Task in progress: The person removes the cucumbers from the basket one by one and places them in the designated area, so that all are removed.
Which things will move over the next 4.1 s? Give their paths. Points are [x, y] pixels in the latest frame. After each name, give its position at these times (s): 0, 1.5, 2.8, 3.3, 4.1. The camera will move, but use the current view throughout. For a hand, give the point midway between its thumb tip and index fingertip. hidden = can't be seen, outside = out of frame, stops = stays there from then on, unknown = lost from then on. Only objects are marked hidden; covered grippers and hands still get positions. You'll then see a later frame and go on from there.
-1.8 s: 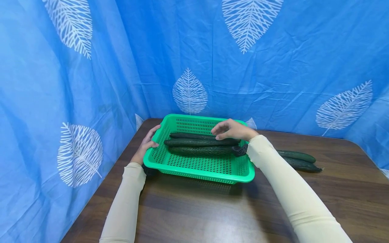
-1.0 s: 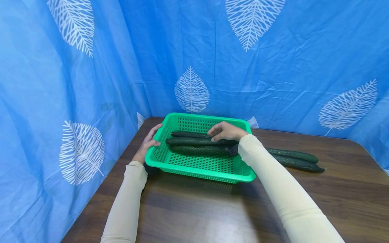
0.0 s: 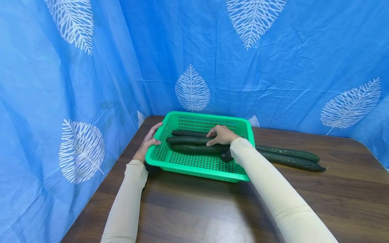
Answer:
long dark green cucumber: [204, 140] [201, 132] [213, 128] [223, 130] [246, 137]
right hand: [208, 141] [207, 131] [229, 128] [241, 132] [265, 140]

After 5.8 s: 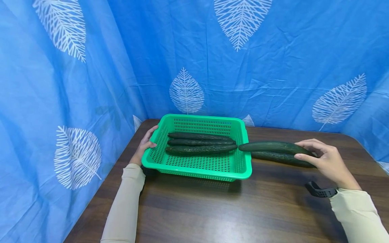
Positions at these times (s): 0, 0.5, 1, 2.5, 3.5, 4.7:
long dark green cucumber: [277, 146] [286, 148] [287, 154] [287, 166] stops
right hand: [299, 151] [308, 154] [304, 160] [293, 166] [274, 156] [247, 147]

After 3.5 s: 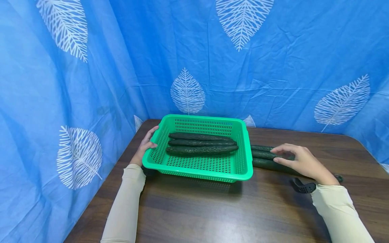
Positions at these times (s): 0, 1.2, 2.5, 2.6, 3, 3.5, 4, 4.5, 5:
right hand: [276, 157] [248, 148] [212, 140] [211, 140] [207, 141] [206, 146] [204, 151] [204, 150] [204, 146]

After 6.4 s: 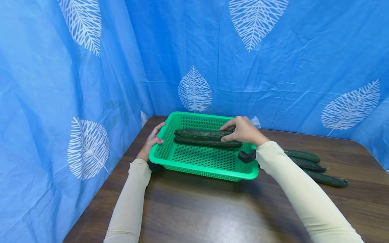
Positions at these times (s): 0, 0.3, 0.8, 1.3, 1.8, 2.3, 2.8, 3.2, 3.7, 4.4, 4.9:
thick bumpy green cucumber: [211, 136] [215, 135] [224, 136] [234, 139] [246, 143] [256, 149] [267, 156] [276, 160] [287, 163] [291, 167] [289, 170]
right hand: [222, 136] [227, 136] [238, 137] [251, 141] [262, 147] [272, 152] [282, 160] [291, 164] [302, 166] [310, 171] [303, 175]

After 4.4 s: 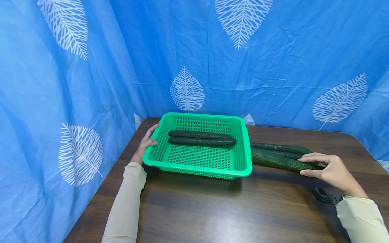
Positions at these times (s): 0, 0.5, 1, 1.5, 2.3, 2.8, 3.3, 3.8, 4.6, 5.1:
thick bumpy green cucumber: [283, 162] [282, 166] [281, 170] [280, 169] [280, 167] [276, 168] stops
right hand: [302, 166] [296, 170] [291, 173] [291, 173] [289, 172] [288, 165] [284, 157] [274, 152] [253, 144] [239, 138]

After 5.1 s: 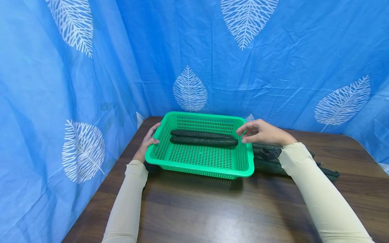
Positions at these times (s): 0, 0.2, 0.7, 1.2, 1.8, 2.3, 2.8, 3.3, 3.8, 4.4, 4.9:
slender dark green cucumber: [204, 141] [204, 141] [204, 141] [204, 141] [204, 141] [204, 141] [203, 142] [203, 143] [203, 136] [201, 129] [203, 128]
right hand: [241, 138] [236, 135] [225, 132] [217, 133] [212, 136] [209, 141] [207, 144] [207, 145] [206, 137] [207, 130] [214, 127]

